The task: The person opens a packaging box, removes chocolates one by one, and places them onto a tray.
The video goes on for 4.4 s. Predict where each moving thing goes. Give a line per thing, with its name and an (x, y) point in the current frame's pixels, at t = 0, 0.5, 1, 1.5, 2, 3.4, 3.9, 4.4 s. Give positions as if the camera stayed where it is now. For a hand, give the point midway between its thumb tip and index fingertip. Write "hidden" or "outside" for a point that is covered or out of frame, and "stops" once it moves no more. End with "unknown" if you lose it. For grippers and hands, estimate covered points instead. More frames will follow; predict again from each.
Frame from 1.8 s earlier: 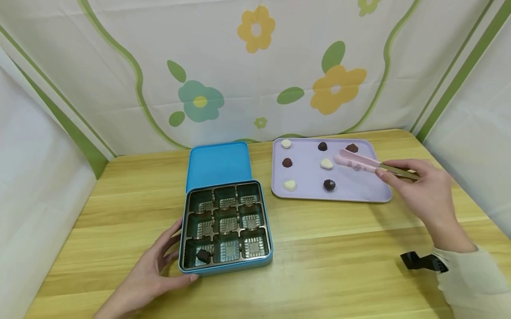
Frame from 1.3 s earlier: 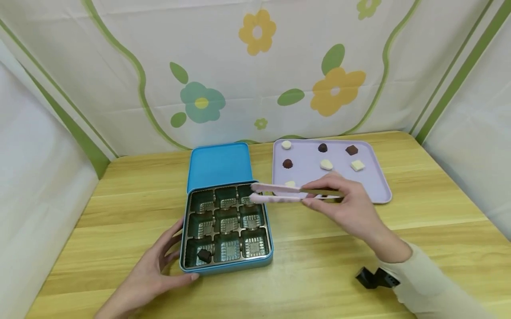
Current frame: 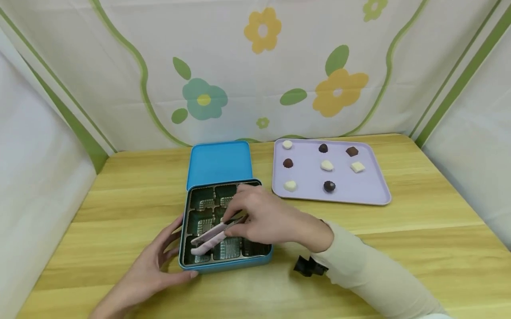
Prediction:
pink-tipped metal tongs: (220, 232) (250, 211) (274, 200) (319, 188) (376, 186) (403, 193) stops
square dark chocolate: (200, 252) (214, 225) (238, 212) (283, 193) (338, 182) (365, 185) stops
right hand: (224, 232) (260, 210) (285, 199) (330, 189) (387, 189) (412, 197) stops

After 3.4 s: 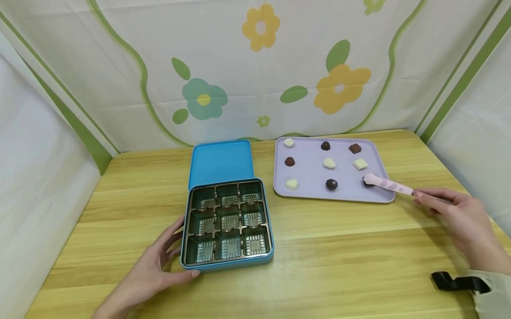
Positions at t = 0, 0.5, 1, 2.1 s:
pink-tipped metal tongs: (407, 191) (409, 189) (407, 189) (344, 213)
right hand: (416, 194) (418, 193) (417, 193) (353, 220)

